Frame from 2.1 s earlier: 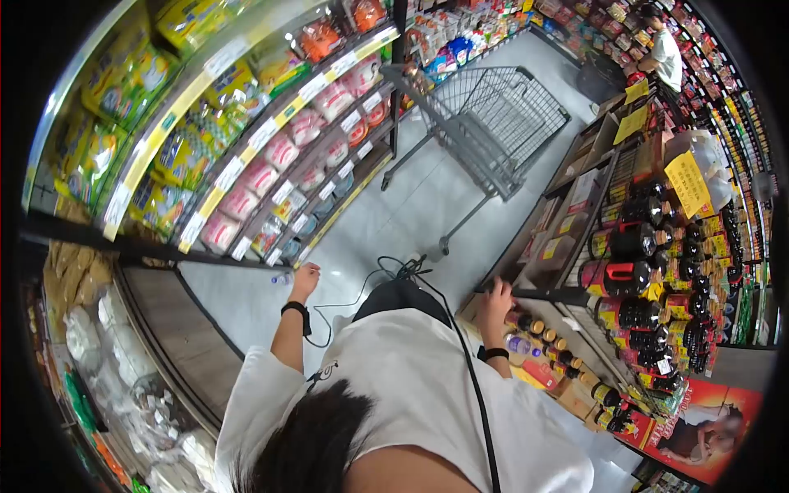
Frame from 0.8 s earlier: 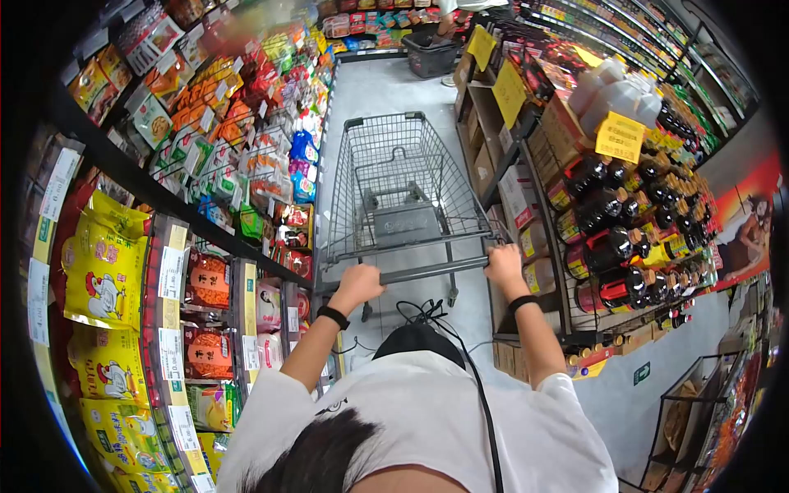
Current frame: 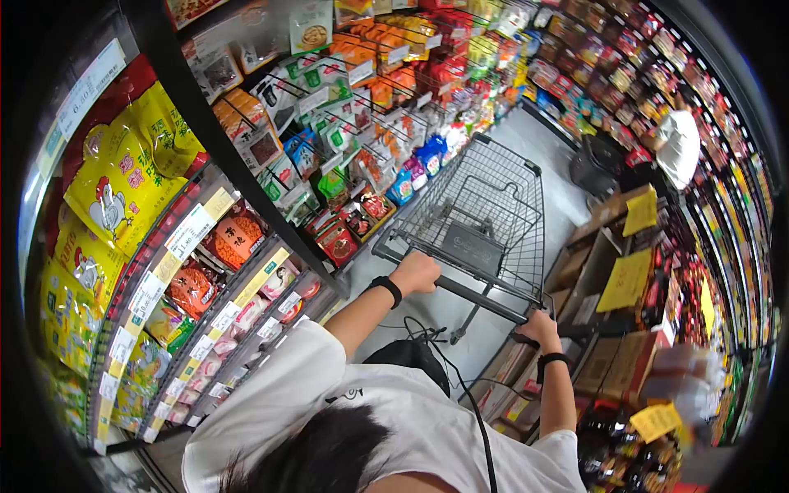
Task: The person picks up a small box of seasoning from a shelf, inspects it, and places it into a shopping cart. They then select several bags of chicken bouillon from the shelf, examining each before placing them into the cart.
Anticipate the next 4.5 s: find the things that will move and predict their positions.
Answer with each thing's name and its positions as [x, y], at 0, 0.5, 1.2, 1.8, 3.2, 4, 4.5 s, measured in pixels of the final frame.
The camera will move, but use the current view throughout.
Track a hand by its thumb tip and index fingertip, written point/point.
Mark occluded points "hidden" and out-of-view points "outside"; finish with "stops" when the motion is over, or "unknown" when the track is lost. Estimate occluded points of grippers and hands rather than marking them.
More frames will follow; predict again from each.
gray wire shopping cart: [481, 228] [493, 196] [512, 148] [524, 123] [541, 118] [518, 124] [508, 129]
left hand: [427, 282]/[424, 278] [444, 243]/[440, 237] [466, 187]/[462, 184] [493, 151]/[490, 149] [433, 341]/[422, 346] [359, 334]/[351, 338] [309, 357]/[302, 358]
right hand: [520, 330]/[531, 322] [535, 282]/[542, 281] [548, 227]/[552, 229] [563, 188]/[566, 190] [533, 142]/[534, 128] [519, 136]/[526, 137] [506, 141]/[510, 143]

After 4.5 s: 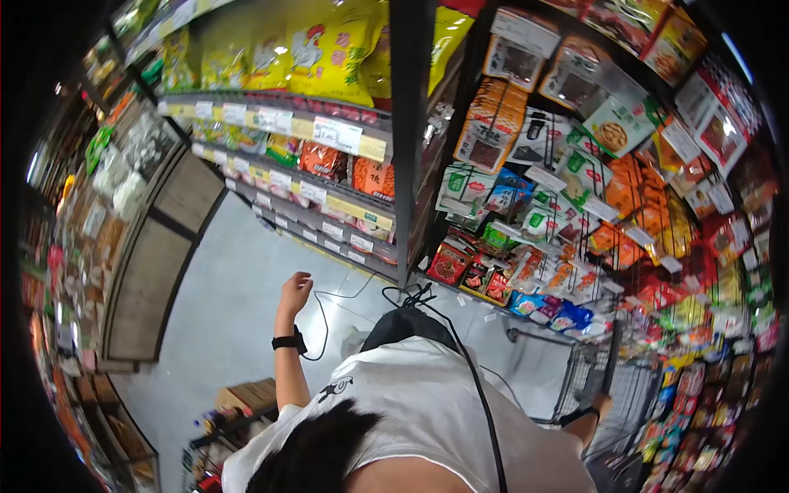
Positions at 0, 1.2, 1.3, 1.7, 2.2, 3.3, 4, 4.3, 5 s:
gray wire shopping cart: [613, 388] [525, 394] [515, 397] [514, 405] [526, 405] [464, 425] [393, 405] [371, 391] [370, 383]
left hand: [310, 281]/[308, 274] [307, 262]/[309, 255] [304, 269]/[306, 262] [327, 288]/[329, 281] [339, 330]/[341, 323] [260, 310]/[264, 303] [233, 315]/[238, 307] [200, 287]/[204, 280] [211, 280]/[215, 274]
right hand: [600, 392]/[599, 396] [473, 393]/[477, 401] [461, 398]/[466, 407] [448, 407]/[454, 415] [456, 411]/[465, 413] [387, 455]/[396, 454] [297, 414]/[319, 424] [287, 402]/[307, 416] [280, 390]/[303, 404]

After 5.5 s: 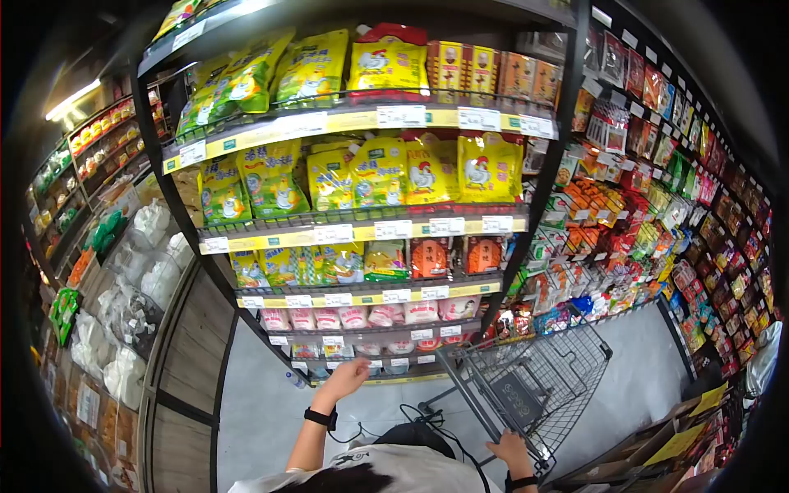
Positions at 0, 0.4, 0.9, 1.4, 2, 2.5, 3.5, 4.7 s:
small yellow seasoning box: [482, 71] [482, 71] [482, 71] [482, 71] [482, 71] [456, 69] [457, 64] [549, 341]
left hand: [369, 374]/[369, 366] [183, 262]/[170, 225] [92, 250]/[84, 205] [86, 200]/[96, 153] [453, 40]/[458, 26] [450, 52]/[455, 40] [454, 33]/[450, 25] [562, 328]/[567, 321]
right hand: [484, 444]/[506, 437] [409, 350]/[405, 312] [247, 289]/[228, 251] [174, 228]/[174, 184] [472, 32]/[470, 27] [463, 55]/[461, 40] [467, 35]/[471, 29] [566, 335]/[575, 327]

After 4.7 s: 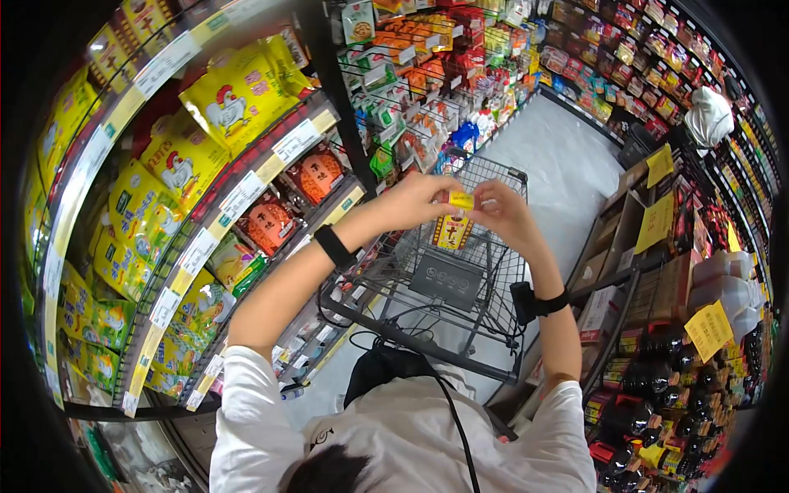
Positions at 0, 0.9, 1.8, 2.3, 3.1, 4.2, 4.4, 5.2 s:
small yellow seasoning box: [454, 224] [452, 273] [457, 280] [462, 275] stops
left hand: [458, 211]/[459, 196] [445, 261]/[449, 253] [437, 285]/[433, 284] [438, 282]/[434, 281] [402, 261]/[402, 255] [122, 117]/[129, 89] [107, 52]/[109, 37] unknown
right hand: [469, 215]/[475, 196] [459, 269]/[462, 265] [467, 282]/[469, 289] [478, 285]/[478, 287] [449, 259]/[450, 261] [152, 72]/[153, 52] [120, 50]/[129, 31] unknown

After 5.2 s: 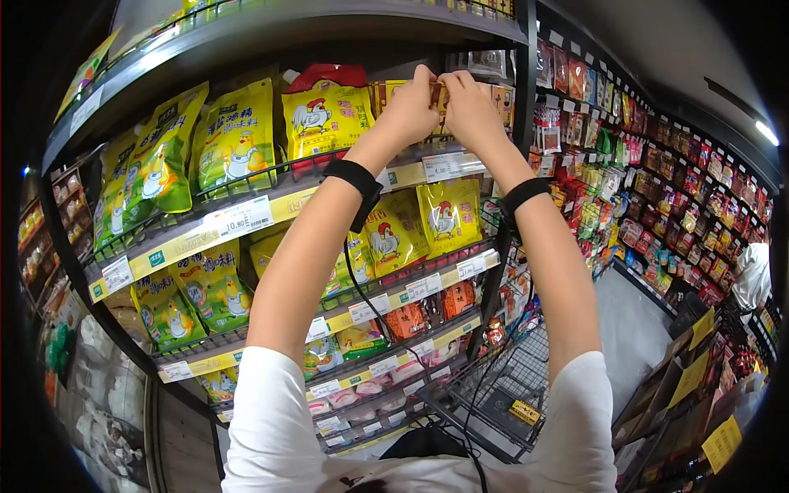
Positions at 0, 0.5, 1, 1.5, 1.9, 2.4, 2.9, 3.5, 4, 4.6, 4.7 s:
small yellow seasoning box: [439, 105] [447, 109] [434, 105] [445, 109] [442, 113] [444, 112] [447, 113] [447, 110] [496, 147] [548, 359] [544, 373]
left hand: [432, 104]/[430, 81] [436, 102]/[431, 81] [421, 103]/[411, 82] [428, 102]/[427, 78] [418, 105]/[422, 80] [428, 104]/[429, 88] [429, 103]/[428, 82] [441, 106]/[433, 94] [486, 113]/[477, 113] [544, 353]/[542, 346] [541, 367]/[538, 362]
right hand: [451, 102]/[444, 80] [451, 100]/[445, 80] [436, 112]/[448, 92] [434, 96]/[443, 83] [435, 91]/[444, 88] [435, 92]/[458, 85] [434, 90]/[458, 81] [430, 87]/[458, 80] [497, 121]/[495, 125] [549, 354]/[549, 347] [545, 367]/[547, 363]

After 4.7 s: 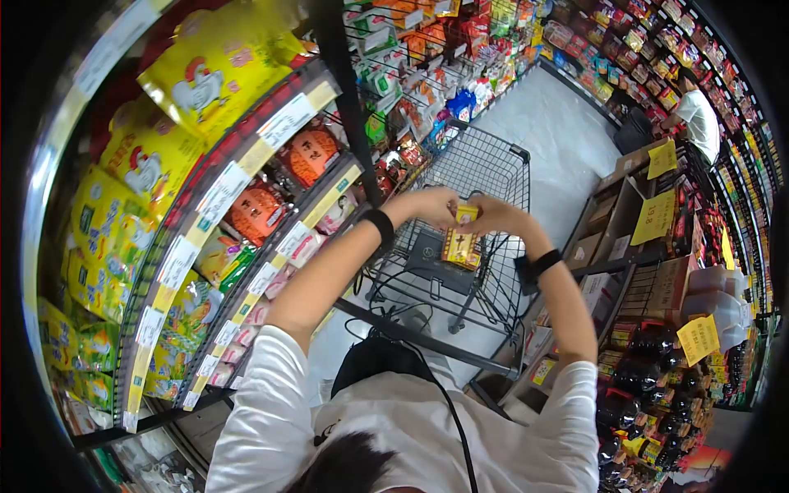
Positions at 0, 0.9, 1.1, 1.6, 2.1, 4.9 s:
small yellow seasoning box: [462, 237] [450, 264] [456, 262] [454, 261] [454, 271] [454, 271]
left hand: [458, 228]/[453, 217] [440, 276]/[431, 273] [444, 277]/[433, 265] [442, 271]/[437, 262] [445, 232]/[445, 226] unknown
right hand: [461, 233]/[465, 221] [457, 279]/[457, 255] [464, 274]/[465, 252] [466, 267]/[467, 249] [442, 236]/[442, 227] unknown

